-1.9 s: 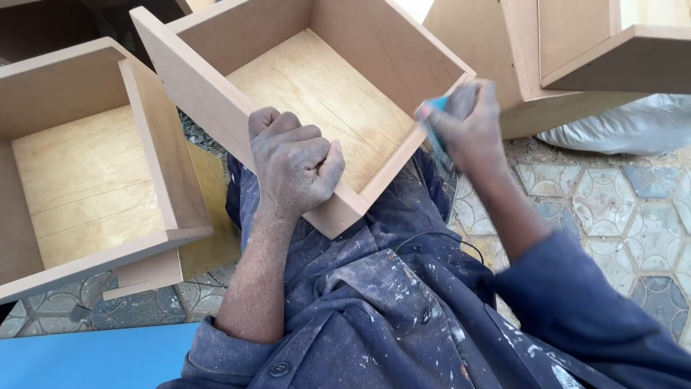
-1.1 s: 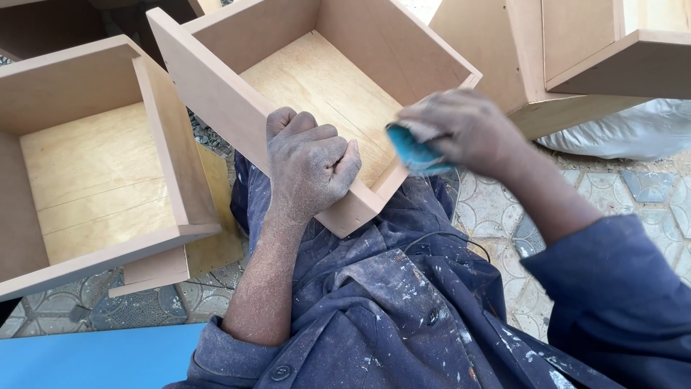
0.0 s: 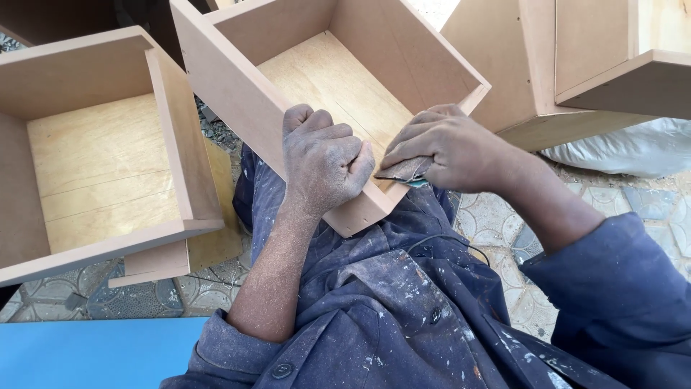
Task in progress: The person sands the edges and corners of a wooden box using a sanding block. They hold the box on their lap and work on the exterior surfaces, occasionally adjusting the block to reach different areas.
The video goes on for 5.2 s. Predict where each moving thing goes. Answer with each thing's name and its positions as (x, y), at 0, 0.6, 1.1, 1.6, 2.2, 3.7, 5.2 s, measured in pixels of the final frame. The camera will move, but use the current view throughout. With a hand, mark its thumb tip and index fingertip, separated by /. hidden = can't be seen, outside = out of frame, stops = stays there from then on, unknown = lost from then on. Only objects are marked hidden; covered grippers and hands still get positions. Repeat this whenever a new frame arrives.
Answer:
open wooden drawer box: (327, 99) (330, 105) (332, 107) (336, 104) (345, 107) (335, 102) (333, 105)
sandpaper-wrapped teal sanding block: (408, 171) (430, 155) (457, 159) (465, 176) (456, 169) (452, 153) (467, 183)
left hand: (369, 136)/(353, 162) (380, 143)/(357, 164) (401, 200)/(388, 194) (385, 204)/(374, 202) (411, 197)/(387, 196) (441, 93)/(423, 132) (426, 118)/(425, 142)
right hand: (431, 165)/(380, 167) (428, 157)/(420, 125) (422, 160)/(456, 142) (458, 154)/(476, 145) (457, 137)/(461, 126) (470, 135)/(474, 121) (452, 185)/(458, 143)

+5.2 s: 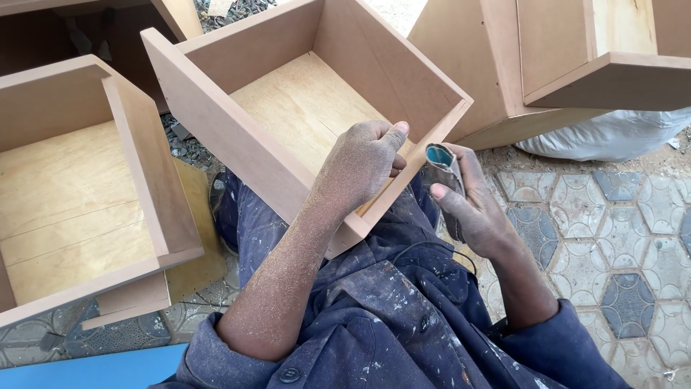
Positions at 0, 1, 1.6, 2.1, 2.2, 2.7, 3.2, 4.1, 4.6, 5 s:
open wooden drawer box: (311, 115) (300, 118) (303, 118) (305, 113) (304, 113) (308, 111) (324, 113) stops
sandpaper-wrapped teal sanding block: (446, 186) (435, 165) (434, 171) (418, 207) (437, 157) (412, 213) (408, 204) (410, 213) (423, 170) (422, 174)
left hand: (404, 125)/(404, 148) (384, 145)/(384, 109) (380, 103)/(388, 142) (385, 107)/(388, 143) (384, 108)/(389, 141) (389, 110)/(384, 127) (399, 117)/(395, 134) (408, 118)/(394, 127) (410, 102)/(387, 119) (405, 94)/(388, 113)
right hand: (432, 190)/(436, 147) (424, 178)/(424, 156) (424, 169)/(418, 162) (402, 195)/(393, 197) (428, 156)/(423, 148) (393, 203)/(390, 199) (376, 235)/(415, 166) (423, 201)/(392, 187) (438, 182)/(415, 144) (436, 158)/(407, 157)

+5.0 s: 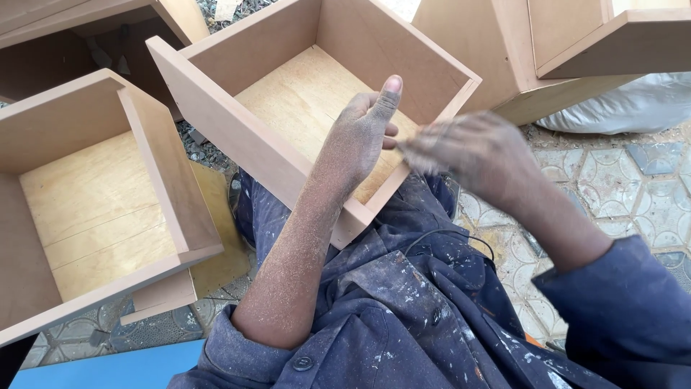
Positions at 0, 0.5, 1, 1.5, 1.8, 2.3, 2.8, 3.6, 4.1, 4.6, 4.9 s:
open wooden drawer box: (316, 108) (318, 106) (315, 107) (315, 105) (313, 105) (319, 108) (318, 108) (306, 108) (299, 108) (298, 110) (300, 115)
sandpaper-wrapped teal sanding block: (424, 158) (428, 145) (401, 180) (394, 192) (399, 193) (405, 187) (471, 138) (439, 141) (419, 165) (424, 176) (434, 159)
left hand: (394, 77)/(385, 99) (383, 77)/(373, 86) (371, 75)/(376, 92) (374, 73)/(385, 98) (374, 72)/(386, 100) (376, 71)/(388, 101) (389, 70)/(390, 102) (403, 84)/(400, 109) (390, 81)/(397, 116) (404, 97)/(400, 124) (389, 130)/(408, 74)
right hand: (437, 140)/(408, 143) (432, 139)/(415, 140) (429, 170)/(383, 184) (400, 205)/(359, 195) (401, 186)/(386, 159) (406, 193)/(390, 161) (467, 148)/(494, 96) (435, 131)/(458, 107) (401, 194)/(417, 145) (429, 207)/(409, 154) (442, 184)/(420, 137)

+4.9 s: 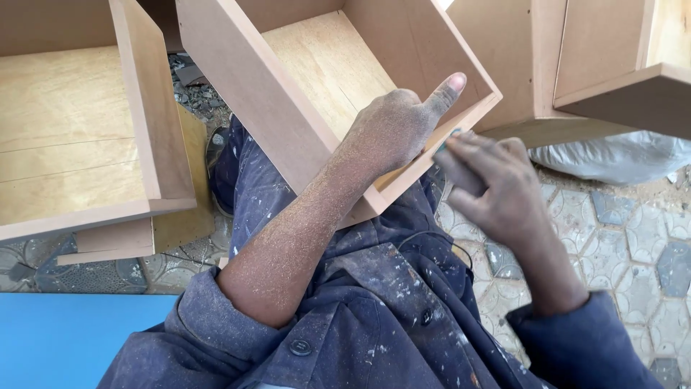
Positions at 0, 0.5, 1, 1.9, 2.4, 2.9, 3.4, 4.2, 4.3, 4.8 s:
sandpaper-wrapped teal sanding block: (459, 168) (417, 210) (452, 163) (463, 154) (432, 188) (432, 182) (451, 161) (406, 184) (404, 184) (469, 132)
left hand: (420, 126)/(461, 75) (419, 133)/(449, 75) (418, 128)/(457, 72) (410, 137)/(453, 75) (439, 115)/(453, 80) (426, 122)/(447, 73) (453, 74)/(422, 139) (441, 63)/(420, 134) (441, 64)/(416, 134) (446, 64)/(418, 118)
right hand: (458, 195)/(452, 141) (419, 244)/(395, 190) (448, 189)/(439, 139) (463, 158)/(455, 126) (418, 191)/(411, 176) (417, 182)/(412, 172) (440, 166)/(441, 146) (414, 225)/(402, 166) (408, 228)/(399, 169) (466, 148)/(464, 111)

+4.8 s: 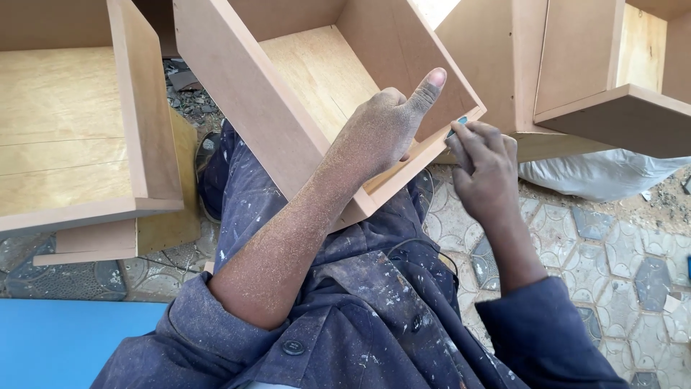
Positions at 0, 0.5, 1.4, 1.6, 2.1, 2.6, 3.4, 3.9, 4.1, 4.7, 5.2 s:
open wooden drawer box: (329, 89) (336, 88) (344, 92) (343, 90) (343, 90) (344, 90) (353, 90) (359, 96) (355, 100) (359, 97) (346, 91)
sandpaper-wrapped teal sanding block: (460, 145) (453, 150) (471, 136) (396, 196) (392, 191) (413, 164) (416, 188) (417, 185) (477, 136) (445, 163) (450, 151)
left hand: (438, 81)/(412, 132) (438, 77)/(416, 126) (441, 93)/(403, 104) (434, 86)/(395, 96) (436, 87)/(395, 100) (437, 85)/(396, 98) (442, 94)/(403, 117) (447, 95)/(412, 122) (448, 103)/(415, 127) (447, 93)/(413, 121) (435, 98)/(416, 125)
right hand: (458, 160)/(455, 124) (428, 173)/(471, 122) (470, 133)/(468, 120) (395, 189)/(369, 186) (438, 193)/(381, 181) (420, 162)/(397, 169) (399, 205)/(363, 186) (420, 198)/(415, 158) (474, 169)/(493, 118) (459, 173)/(443, 143) (458, 171)/(455, 124)

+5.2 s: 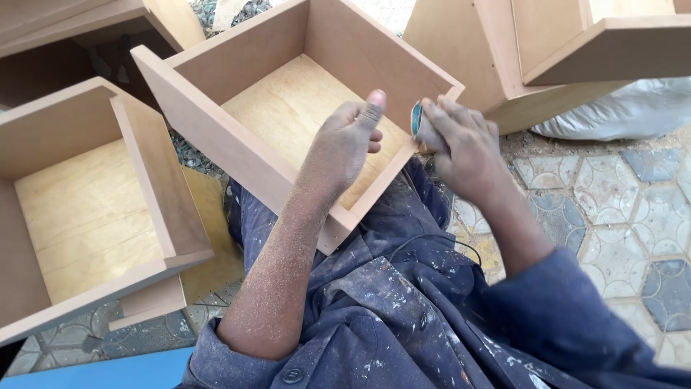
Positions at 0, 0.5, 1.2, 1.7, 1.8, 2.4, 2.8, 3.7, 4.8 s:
open wooden drawer box: (301, 115) (294, 116) (290, 111) (288, 110) (291, 111) (291, 108) (280, 114) (287, 113) (309, 74)
sandpaper-wrapped teal sanding block: (429, 130) (421, 161) (434, 165) (397, 210) (407, 193) (396, 216) (406, 188) (426, 145) (412, 126)
left hand: (379, 93)/(381, 119) (387, 103)/(390, 128) (389, 101)/(386, 126) (382, 91)/(383, 139) (377, 144)/(395, 85) (374, 88)/(380, 123) (366, 96)/(369, 145) (386, 115)/(383, 139) (357, 183)/(363, 164)
right hand: (443, 146)/(425, 102) (396, 177)/(409, 128) (402, 146)/(423, 121) (359, 206)/(386, 169) (366, 184)/(394, 143) (368, 198)/(394, 159) (377, 177)/(400, 143) (419, 114)/(445, 103) (397, 128)/(408, 84)

